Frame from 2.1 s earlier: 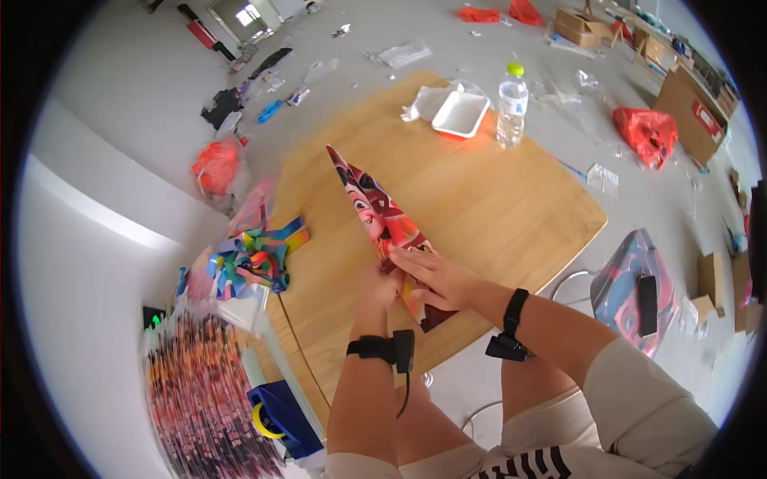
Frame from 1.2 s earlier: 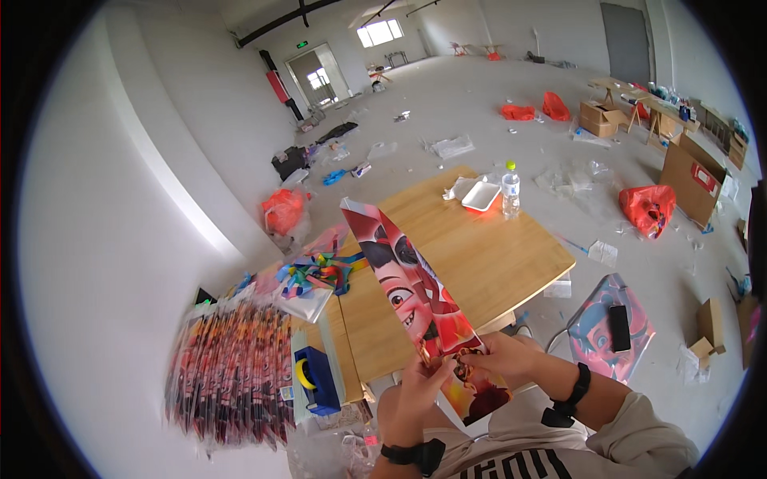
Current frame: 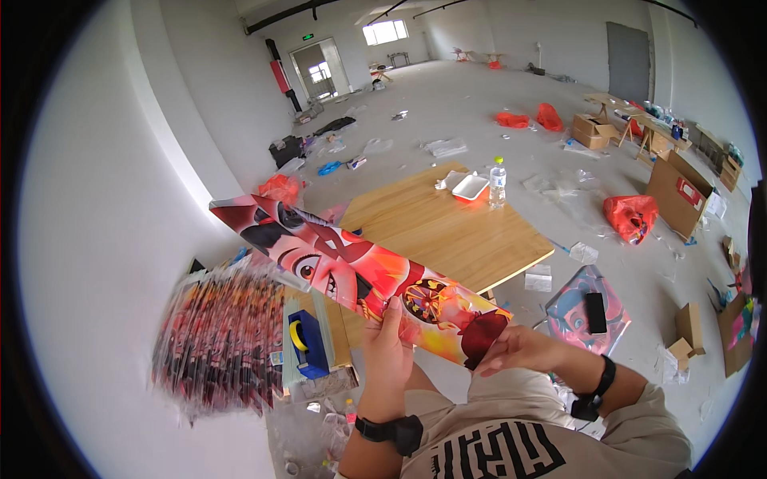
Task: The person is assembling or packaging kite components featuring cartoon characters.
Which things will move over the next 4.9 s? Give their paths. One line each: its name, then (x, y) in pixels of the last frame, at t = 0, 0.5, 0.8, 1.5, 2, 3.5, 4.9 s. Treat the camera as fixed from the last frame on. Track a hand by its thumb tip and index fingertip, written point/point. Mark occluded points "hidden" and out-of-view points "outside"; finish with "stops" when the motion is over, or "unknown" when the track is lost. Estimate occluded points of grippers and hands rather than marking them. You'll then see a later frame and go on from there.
folded red cartoon kite: (360, 278) (367, 287) (403, 280) (341, 301) (268, 353) (281, 327) (475, 276)
left hand: (393, 298)/(398, 291) (402, 323)/(409, 325) (435, 330)/(439, 330) (372, 339)/(376, 338) (284, 366)/(289, 371) (293, 344)/(296, 339) (451, 339)/(446, 318)
right hand: (491, 366)/(475, 354) (491, 349)/(485, 343) (478, 341)/(475, 337) (563, 338)/(538, 350) unknown

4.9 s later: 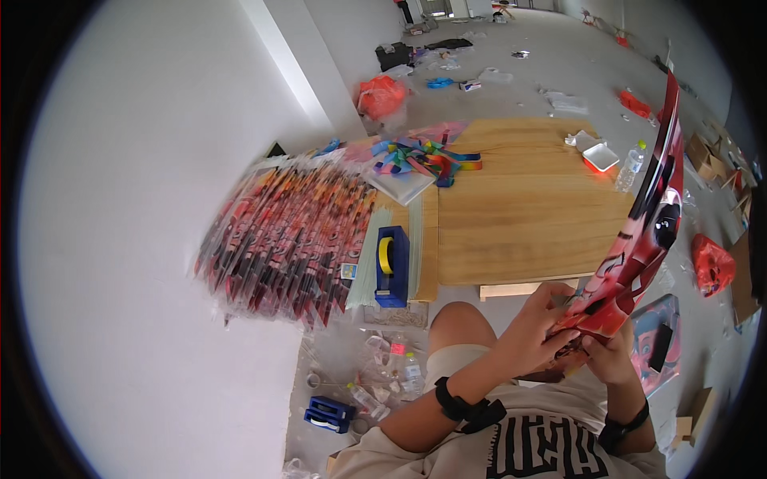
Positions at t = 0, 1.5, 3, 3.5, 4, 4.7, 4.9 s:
folded red cartoon kite: (623, 273) (602, 292) (598, 292) (636, 301) (635, 309) (592, 316) (596, 305)
clear plastic sleeve: hidden hidden (448, 149) (510, 265) (522, 265) (520, 270) (535, 245)
left hand: (575, 332)/(579, 307) (406, 207)/(403, 200) (428, 183)/(427, 177) (481, 304)/(493, 292) (477, 262)/(473, 260) (481, 271)/(499, 260) (498, 247)/(517, 229)
right hand: (584, 341)/(581, 311) (584, 328)/(580, 322) (588, 318)/(580, 311) (631, 333)/(616, 318) (629, 342)/(616, 323) (594, 351)/(561, 339) (597, 340)/(563, 327)

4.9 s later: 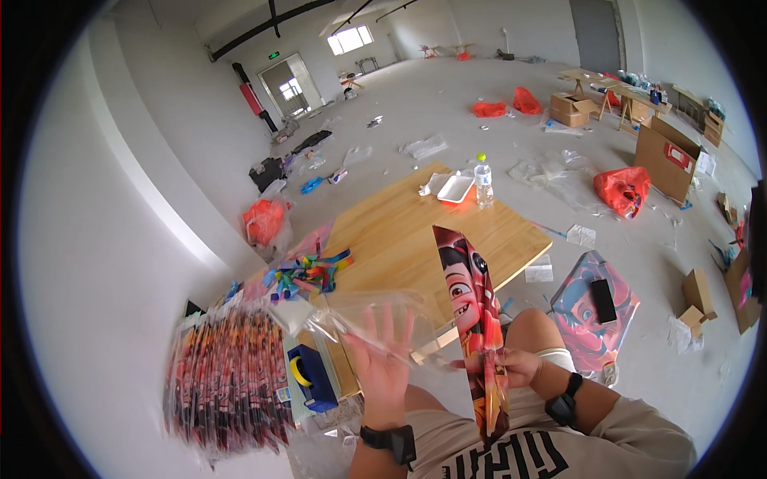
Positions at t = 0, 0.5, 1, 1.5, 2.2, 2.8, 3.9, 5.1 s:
folded red cartoon kite: (479, 329) (507, 284) (500, 277) (498, 268) (565, 244) (565, 259) (574, 277) (544, 306)
clear plastic sleeve: (374, 323) (424, 323) (467, 348) (497, 357) (385, 241) (399, 257) (411, 213) (403, 302)
left hand: (344, 339)/(351, 320) (394, 348)/(401, 333) (443, 369)/(418, 350) (484, 333)/(485, 320) (359, 220)/(359, 222) (372, 251)/(372, 250) (378, 190)/(376, 196) (419, 361)/(427, 358)
right hand: (495, 356)/(463, 362) (521, 318)/(483, 307) (534, 326)/(517, 324) (547, 328)/(532, 329) (577, 311)/(546, 292) (575, 319)/(548, 302) (581, 330)/(558, 313) (555, 339)/(536, 338)

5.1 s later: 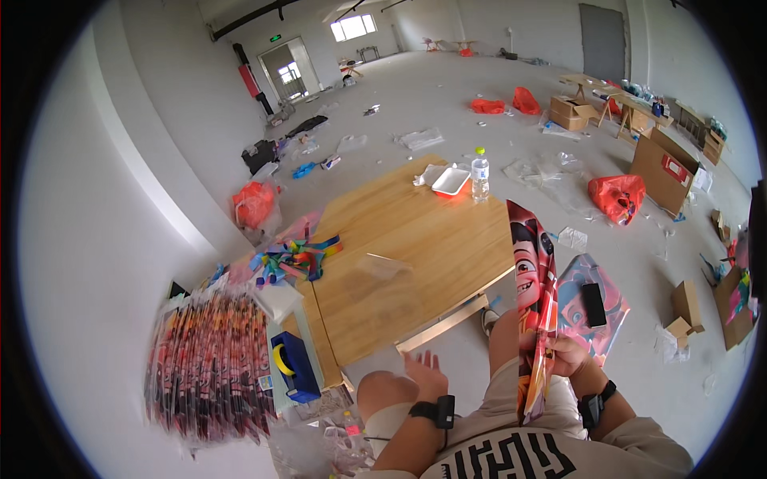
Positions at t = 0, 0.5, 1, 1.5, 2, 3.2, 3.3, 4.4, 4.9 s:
folded red cartoon kite: (536, 305) (540, 301) (564, 290) (562, 373) (565, 374) (559, 380) (559, 380) (516, 360) (500, 349)
clear plastic sleeve: (389, 293) (396, 295) (397, 292) (410, 297) (413, 292) (412, 295) (412, 294) (432, 305) (436, 311)
left hand: (404, 355)/(412, 352) (426, 352)/(424, 349) (423, 349)/(426, 345) (460, 341)/(470, 341) (456, 331)/(470, 327) (461, 329)/(484, 322) (462, 329)/(485, 322) (471, 339)/(485, 332) (484, 363)/(500, 360)
right hand: (545, 340)/(526, 338) (551, 334)/(531, 329) (584, 337)/(564, 330) (597, 392)/(591, 398) (596, 399)/(594, 404) (593, 402)/(586, 409) (592, 402)/(586, 409) (551, 378)/(549, 384) (532, 370)/(536, 371)

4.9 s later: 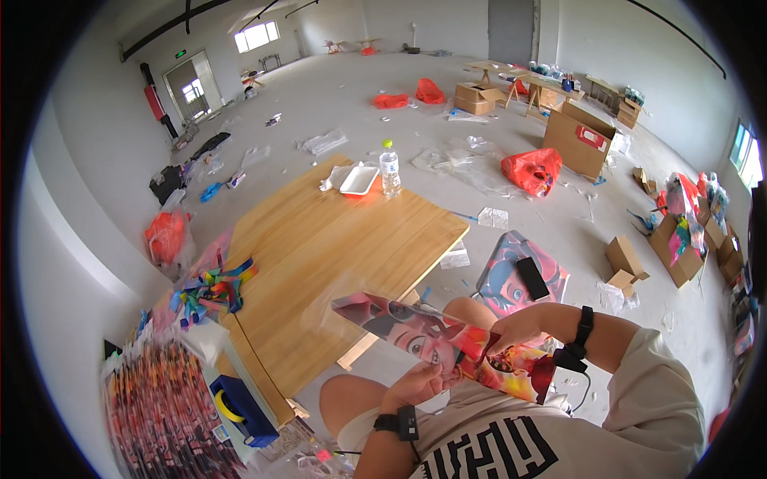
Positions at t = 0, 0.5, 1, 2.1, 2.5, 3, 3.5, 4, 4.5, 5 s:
folded red cartoon kite: (449, 345) (450, 348) (441, 342) (424, 323) (414, 322) (402, 327) (407, 329) (405, 333) (400, 329) (399, 330)
clear plastic sleeve: (372, 321) (360, 322) (369, 310) (385, 278) (374, 283) (349, 300) (348, 303) (352, 308) stops
left hand: (437, 364)/(453, 356) (422, 347)/(431, 338) (408, 349)/(424, 334) (433, 351)/(431, 340) (424, 346)/(424, 336) (409, 341)/(411, 330) (412, 342)/(417, 338) (425, 345)/(422, 331) (412, 342)/(414, 331) (417, 343)/(425, 338)
right hand: (490, 358)/(493, 357) (477, 358)/(479, 358) (473, 354)/(459, 336) (442, 344)/(436, 343) (443, 331)/(436, 338) (476, 340)/(459, 338) (471, 338)/(460, 336) (469, 339)/(460, 337) (462, 357)/(452, 348) (463, 349)/(457, 337)

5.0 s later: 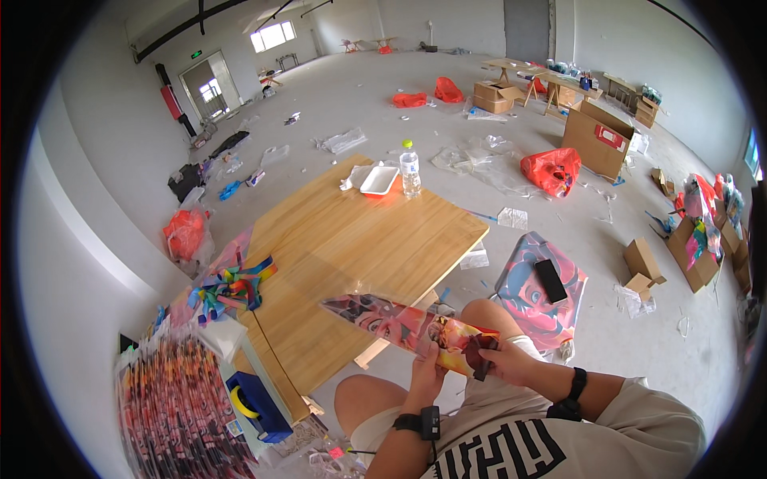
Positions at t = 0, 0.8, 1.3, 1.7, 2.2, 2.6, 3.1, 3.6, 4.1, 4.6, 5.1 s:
folded red cartoon kite: (417, 331) (416, 330) (417, 330) (412, 330) (418, 328) (421, 320) (423, 315) (422, 321) (417, 326) stops
clear plastic sleeve: (374, 309) (374, 310) (374, 313) (373, 316) (386, 310) (397, 297) (404, 294) (403, 301) (394, 309) stops
left hand: (435, 344)/(443, 339) (430, 344)/(441, 338) (430, 343)/(433, 342) (430, 344)/(433, 337) (417, 345)/(434, 335) (430, 343)/(438, 330) (421, 344)/(443, 330) (436, 345)/(446, 336) (429, 344)/(436, 336) stops
right hand: (480, 352)/(474, 339) (477, 346)/(475, 337) (483, 345)/(477, 338) (475, 365)/(460, 349) (459, 373)/(447, 354) (457, 377)/(445, 351) (451, 377)/(439, 349) (454, 382)/(452, 358) (465, 385)/(448, 357) (479, 370)/(455, 361) (477, 372)/(455, 365)

